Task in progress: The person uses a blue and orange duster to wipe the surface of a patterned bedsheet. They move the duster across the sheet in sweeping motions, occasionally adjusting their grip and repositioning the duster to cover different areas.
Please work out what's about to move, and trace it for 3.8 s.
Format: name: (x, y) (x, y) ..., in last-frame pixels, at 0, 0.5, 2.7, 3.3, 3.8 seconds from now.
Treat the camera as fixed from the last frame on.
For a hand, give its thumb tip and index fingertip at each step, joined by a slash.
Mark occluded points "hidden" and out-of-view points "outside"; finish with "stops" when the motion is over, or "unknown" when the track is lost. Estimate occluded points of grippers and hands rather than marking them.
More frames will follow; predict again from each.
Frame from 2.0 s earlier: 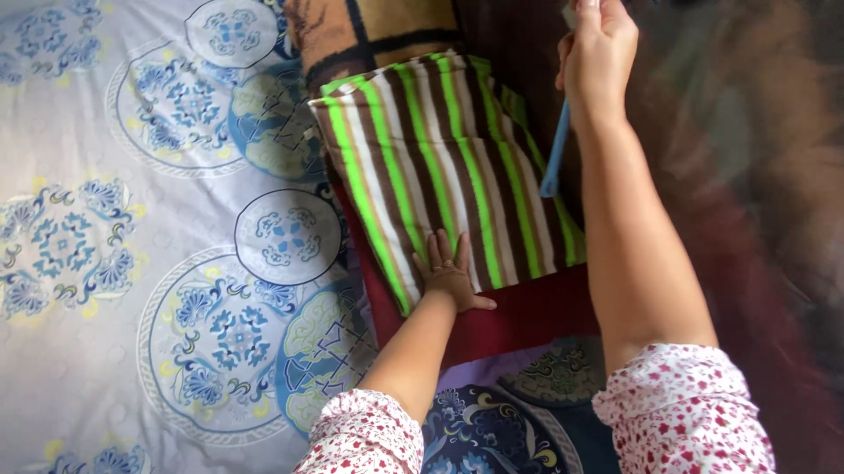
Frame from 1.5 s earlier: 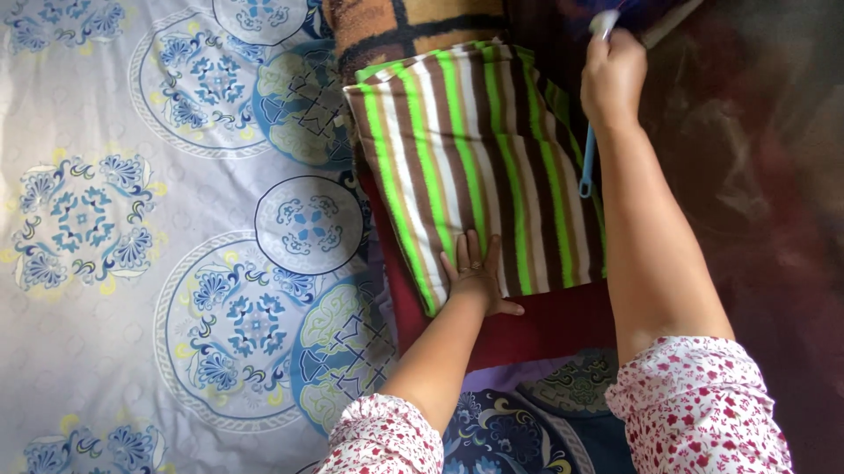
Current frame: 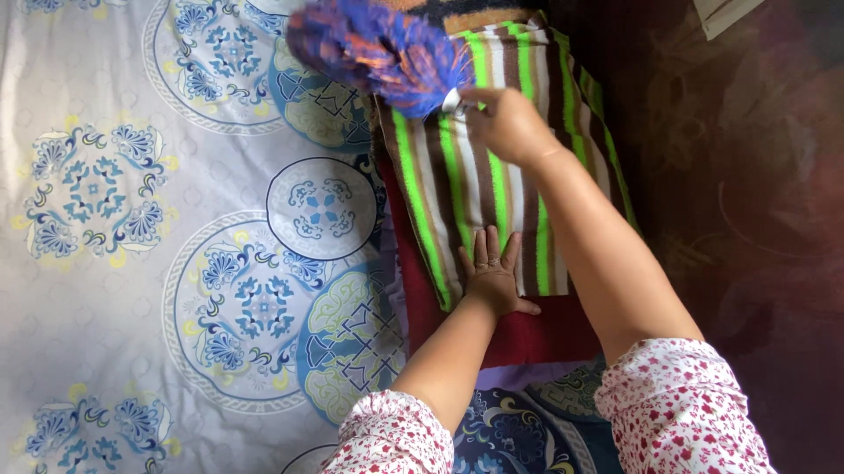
blue and orange duster: (415, 76) (448, 112) (486, 264) (496, 232) (639, 177)
left hand: (539, 315)/(513, 234) (539, 319)/(515, 235) (463, 239)/(484, 221) (528, 283)/(521, 248) (542, 331)/(519, 246)
right hand: (466, 116)/(452, 99) (492, 165)/(480, 142) (506, 326)/(508, 301) (524, 289)/(523, 266) (642, 230)/(646, 207)

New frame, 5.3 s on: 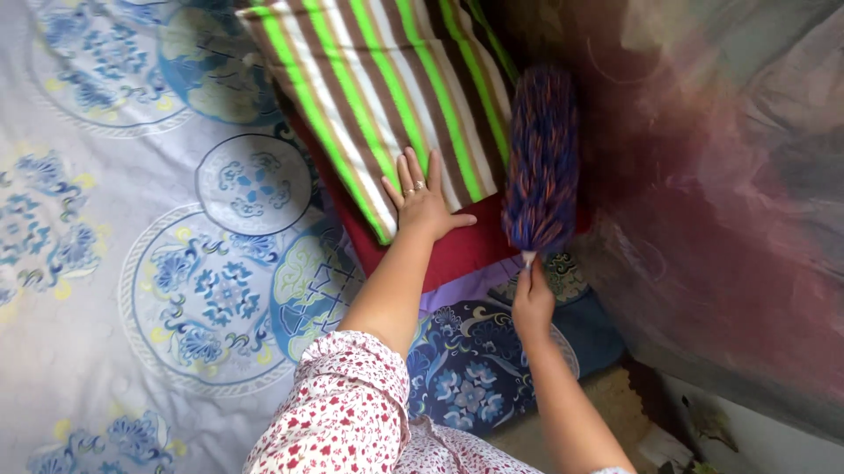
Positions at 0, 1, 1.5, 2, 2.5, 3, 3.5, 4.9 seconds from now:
blue and orange duster: (538, 204) (510, 242) (437, 298) (412, 297) (427, 297) (387, 270) (363, 230) (416, 36)
left hand: (475, 222)/(432, 152) (410, 327)/(384, 281) (407, 339)/(382, 310) (405, 370)/(382, 334) (366, 391)/(341, 367) (375, 383)/(354, 360) (377, 366)/(356, 343) (419, 285)/(402, 228)
right hand: (528, 270)/(537, 252) (512, 312)/(512, 293) (467, 350)/(468, 331) (443, 333)/(444, 317) (445, 336)/(447, 322) (413, 311)/(415, 296) (396, 279)/(394, 264) (426, 117)/(425, 81)

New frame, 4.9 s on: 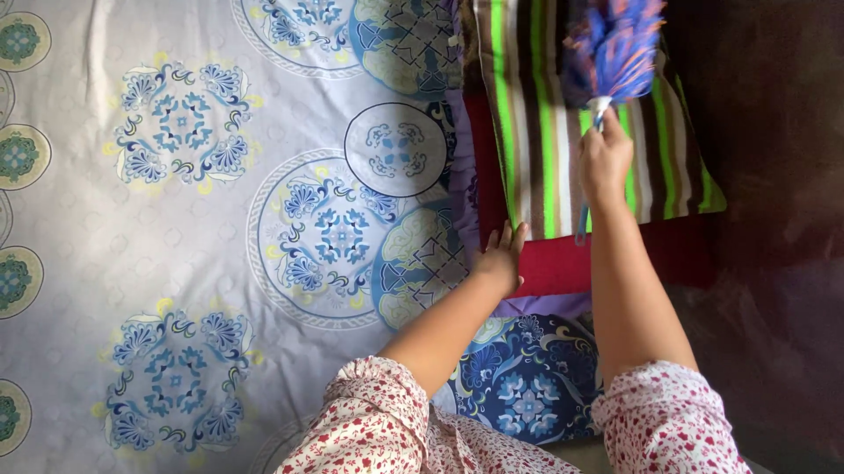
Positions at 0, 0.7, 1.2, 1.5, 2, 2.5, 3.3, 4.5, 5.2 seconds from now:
blue and orange duster: (608, 68) (582, 21) (464, 126) (425, 204) (426, 259) (452, 265) (359, 309) (375, 301) (376, 305)
left hand: (521, 279)/(522, 225) (523, 281)/(522, 226) (496, 305)/(491, 257) (401, 323)/(373, 292) (374, 357)/(353, 326) (409, 372)/(396, 351) (433, 398)/(443, 391) (408, 402)/(418, 406) (417, 407)/(424, 403)
right hand: (587, 137)/(596, 107) (564, 71)/(560, 46) (468, 180)/(463, 159) (433, 247)/(436, 233) (434, 309)/(438, 292) (441, 323)/(450, 298) (396, 345)/(393, 331) (392, 345)/(391, 335) (395, 343)/(394, 338)

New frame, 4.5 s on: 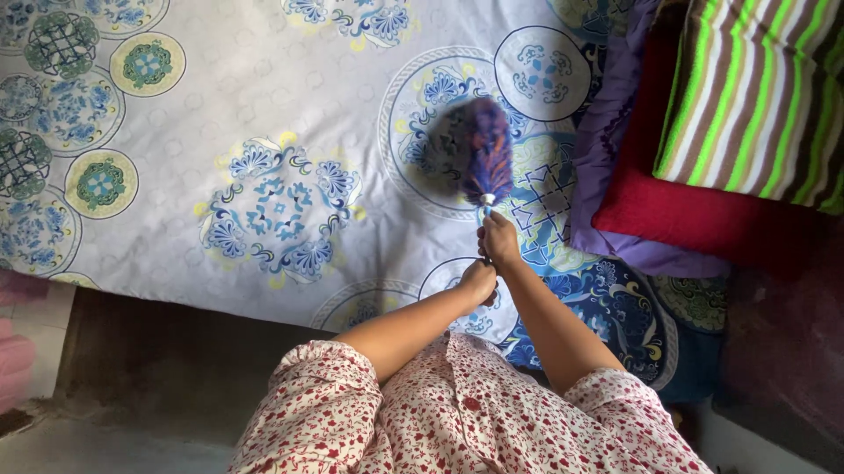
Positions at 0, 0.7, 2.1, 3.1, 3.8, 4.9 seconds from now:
blue and orange duster: (488, 171) (490, 173) (494, 179) (537, 156) (537, 164) (491, 157)
left hand: (491, 265)/(497, 273) (500, 270)/(505, 271) (492, 263)/(495, 260) (510, 251)/(513, 248) (508, 238)/(513, 237) (477, 255)/(481, 256)
right hand: (484, 219)/(481, 214) (489, 217)/(484, 216) (484, 214)/(480, 217) (513, 200)/(504, 205) (514, 193)/(507, 199) (479, 203)/(475, 204)

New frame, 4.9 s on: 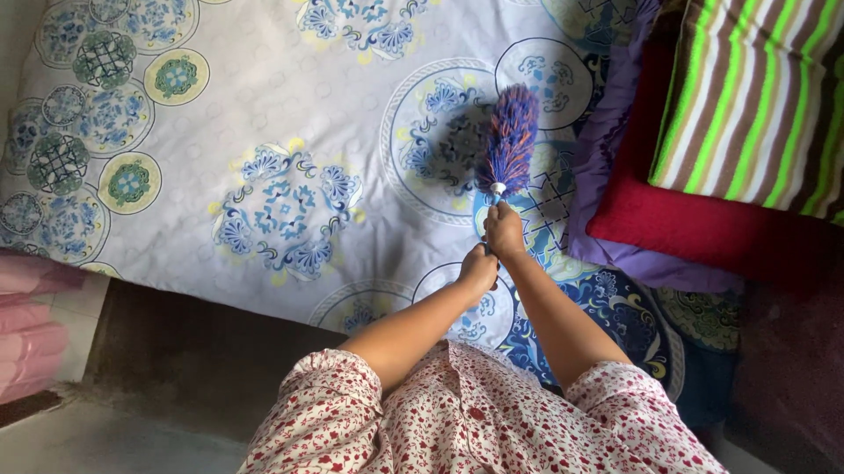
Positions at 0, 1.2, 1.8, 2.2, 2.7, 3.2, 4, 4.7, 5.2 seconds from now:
blue and orange duster: (506, 159) (510, 193) (520, 200) (501, 203) (505, 211) (508, 217) (523, 189) (508, 194) (504, 190)
left hand: (492, 257)/(497, 257) (472, 280)/(476, 279) (488, 287)/(489, 282) (491, 288)/(495, 283) (497, 297)/(503, 295) (498, 301)/(506, 298) (506, 277)/(509, 270) (500, 271)/(504, 266) (494, 272)/(499, 264)
right hand: (494, 206)/(491, 207) (489, 235)/(487, 235) (496, 241)/(492, 247) (491, 244)/(487, 246) (496, 248)/(492, 252) (498, 254)/(492, 260) (506, 228)/(500, 236) (495, 227)/(491, 238) (491, 227)/(487, 234)

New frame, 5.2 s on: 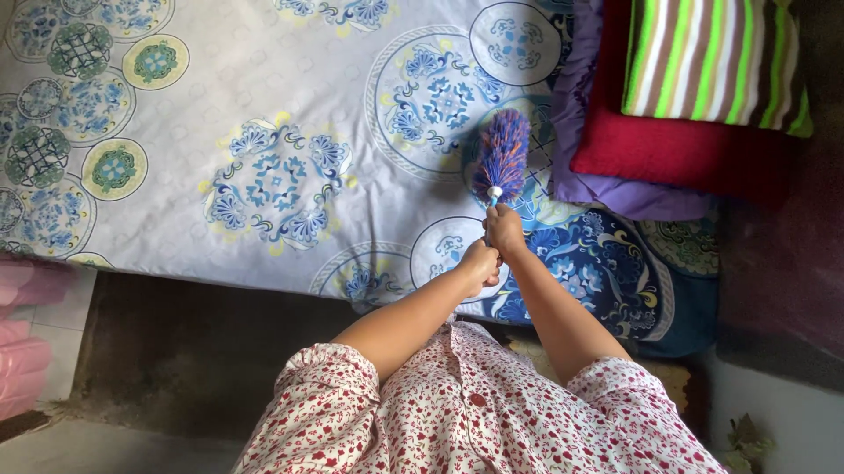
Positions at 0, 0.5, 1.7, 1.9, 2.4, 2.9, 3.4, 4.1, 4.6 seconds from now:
blue and orange duster: (500, 169) (479, 155) (473, 153) (464, 166) (506, 164) (531, 142) (507, 129) (541, 109) (480, 62)
left hand: (495, 253)/(499, 244) (481, 246)/(484, 238) (470, 242)/(475, 238) (470, 246)/(476, 242) (484, 246)/(490, 242) (503, 240)/(508, 239) (509, 233)/(514, 234) (509, 207)/(514, 209) (489, 173)/(494, 172)
right hand: (489, 208)/(485, 215) (476, 196)/(471, 200) (467, 197)/(464, 197) (460, 205)/(457, 206) (487, 200)/(484, 205) (508, 189)/(505, 192) (500, 183)/(496, 183) (511, 160)/(509, 160) (480, 125)/(479, 123)

